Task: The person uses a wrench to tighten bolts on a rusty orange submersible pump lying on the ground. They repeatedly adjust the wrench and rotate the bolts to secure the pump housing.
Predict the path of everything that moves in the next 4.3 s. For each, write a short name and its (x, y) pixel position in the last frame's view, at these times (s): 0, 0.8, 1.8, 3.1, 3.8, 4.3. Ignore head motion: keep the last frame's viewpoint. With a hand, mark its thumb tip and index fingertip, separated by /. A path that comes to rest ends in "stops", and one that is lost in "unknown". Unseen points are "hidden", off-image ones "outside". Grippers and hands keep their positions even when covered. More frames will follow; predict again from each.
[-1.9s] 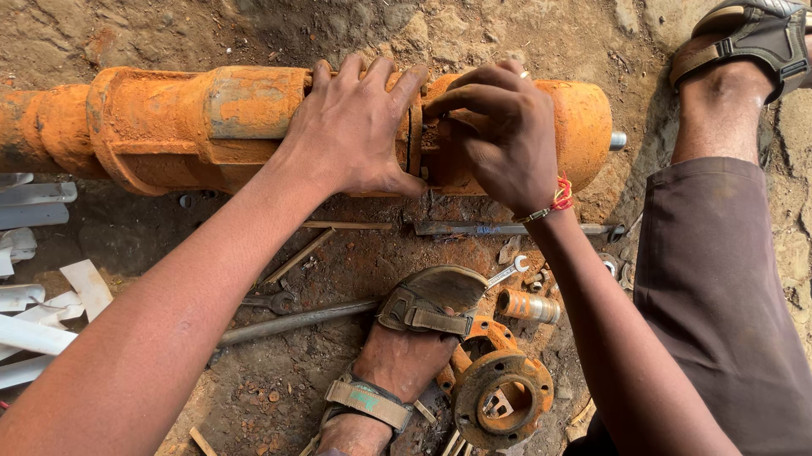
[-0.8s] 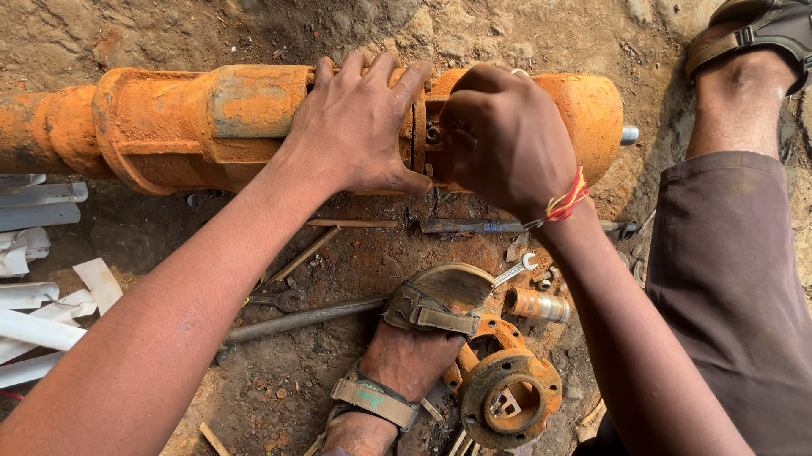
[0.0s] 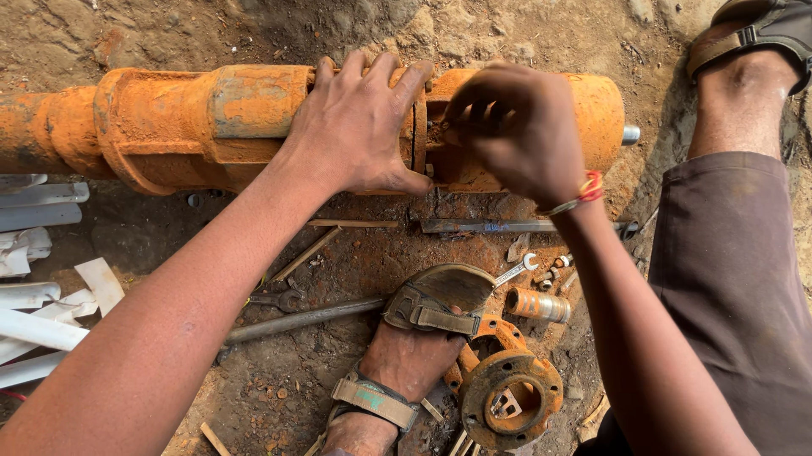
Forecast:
small rusty nut: (450, 134) (472, 80) (455, 127) (436, 141) hidden hidden
right hand: (453, 130)/(453, 121) (489, 90)/(467, 74) (466, 118)/(449, 102) (437, 142)/(437, 122) (455, 144)/(439, 119) (442, 145)/(433, 98)

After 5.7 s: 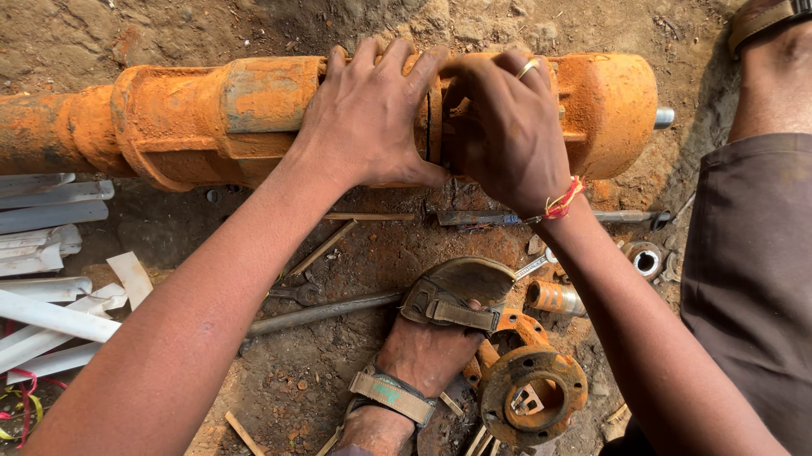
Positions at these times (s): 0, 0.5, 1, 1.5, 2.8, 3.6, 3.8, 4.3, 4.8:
silver open-ended wrench: (532, 266) (532, 266) (532, 266) (532, 266) (530, 274) (789, 376) (749, 346) (614, 339) (533, 280)
left hand: (433, 190)/(436, 47) (430, 193)/(433, 49) (433, 194)/(431, 54) (433, 189)/(434, 50) (429, 201)/(432, 56) (405, 301)/(357, 207) (408, 335)/(367, 250) (394, 368)/(343, 302) (406, 286)/(372, 215)
right hand: (471, 118)/(447, 69) (458, 132)/(445, 64) (455, 129)/(440, 62) (447, 128)/(441, 71) (556, 261)/(533, 243) (686, 367)/(678, 332) (691, 313)/(640, 319) (596, 321)/(581, 315) (532, 285)/(533, 266)

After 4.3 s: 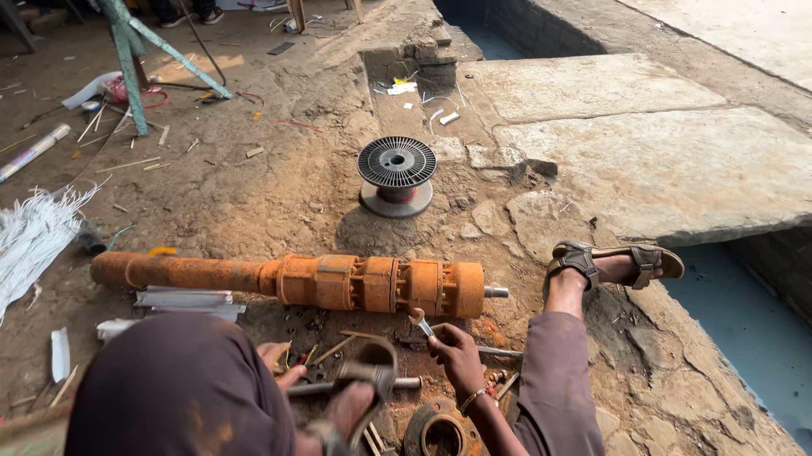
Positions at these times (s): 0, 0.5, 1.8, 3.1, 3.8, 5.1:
silver open-ended wrench: (429, 332) (416, 337) (369, 309) (382, 290) (376, 280) (389, 308)
left hand: (331, 364)/(313, 325) (344, 320)/(333, 283) (365, 288)/(374, 234) stops
right hand: (432, 337)/(427, 338) (421, 348)/(422, 338) (379, 256)/(374, 239) (381, 293)/(386, 291) (380, 272)/(377, 272) (393, 302)/(400, 306)

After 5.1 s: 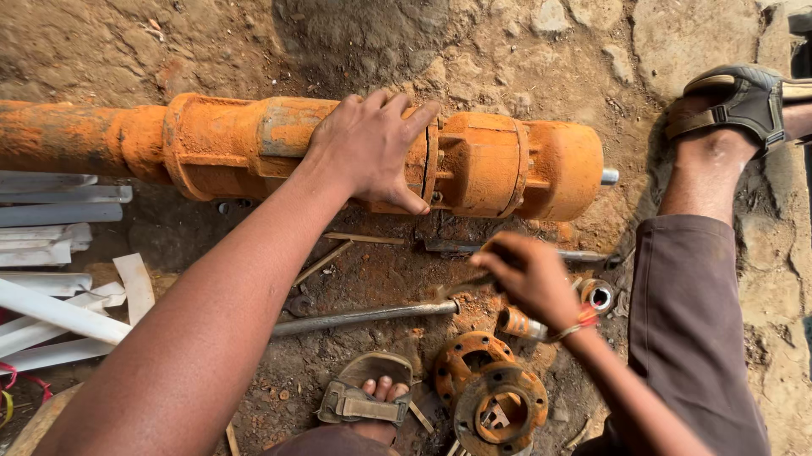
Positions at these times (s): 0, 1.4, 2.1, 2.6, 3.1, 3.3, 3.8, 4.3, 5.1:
silver open-ended wrench: (472, 281) (437, 277) stops
right hand: (472, 260)/(478, 259) (462, 206)/(461, 194) (453, 193)/(450, 182) (454, 195)/(452, 179) (455, 195)/(452, 186) (456, 197)/(452, 188) (456, 200)/(448, 193) (453, 200)/(448, 183) (448, 197)/(443, 170)

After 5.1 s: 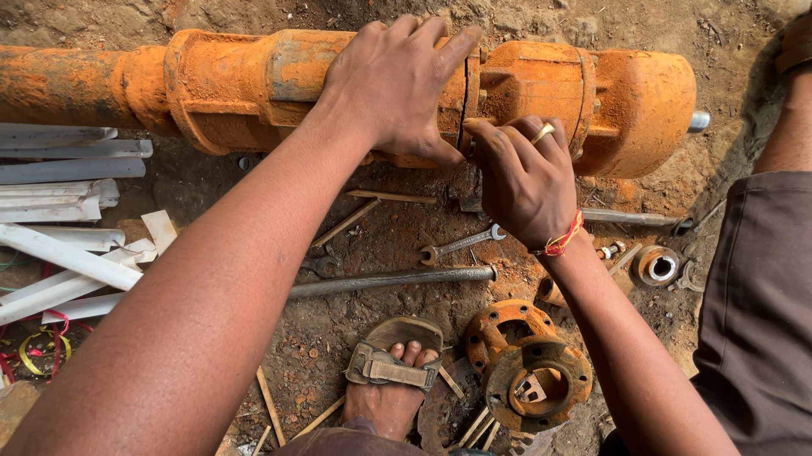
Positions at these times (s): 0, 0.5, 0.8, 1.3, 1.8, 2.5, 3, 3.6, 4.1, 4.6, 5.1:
silver open-ended wrench: (463, 243) (463, 243) (463, 243) (459, 258) (480, 233) (513, 133) (488, 96) (502, 76) (539, 34) (504, 126) hidden
right hand: (480, 149)/(475, 114) (485, 171)/(482, 153) (452, 213)/(448, 211) (464, 260)/(449, 232) (476, 251)/(466, 229) (510, 148)/(511, 116) (498, 120)/(504, 146) (480, 53)/(492, 52) (546, 33)/(547, 19) (507, 156)/(515, 119) (479, 114)/(504, 98)

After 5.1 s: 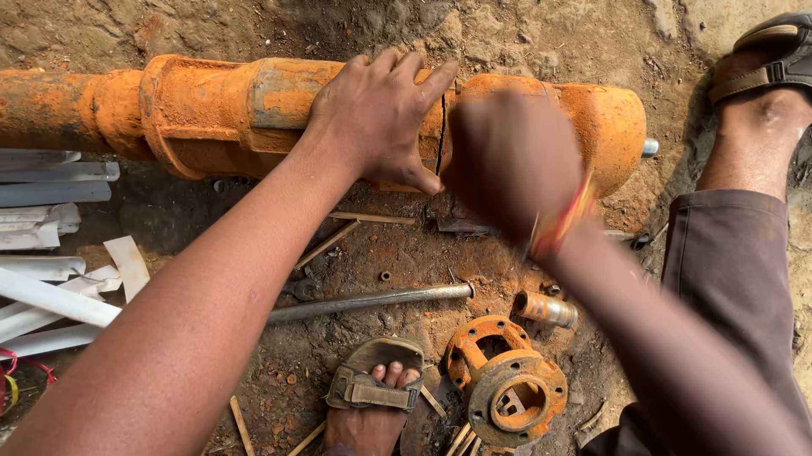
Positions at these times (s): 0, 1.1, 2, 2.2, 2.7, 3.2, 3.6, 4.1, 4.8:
silver open-ended wrench: hidden (482, 155) (461, 122) (466, 96) (493, 126) (472, 155) (463, 153) (473, 85) (484, 157)
left hand: (435, 205)/(445, 58) (431, 201)/(440, 60) (439, 205)/(426, 80) (442, 201)/(433, 73) (447, 198)/(464, 54) (440, 200)/(451, 60) (437, 194)/(457, 58) (445, 193)/(441, 75) (437, 197)/(451, 60)
right hand: (457, 147)/(479, 133) (489, 171)/(491, 153) (467, 67)/(482, 86) (467, 71)/(468, 69) (501, 127)/(500, 121) (479, 185)/(480, 146) (445, 178)/(463, 150) (456, 66)/(462, 59) (490, 176)/(492, 170)

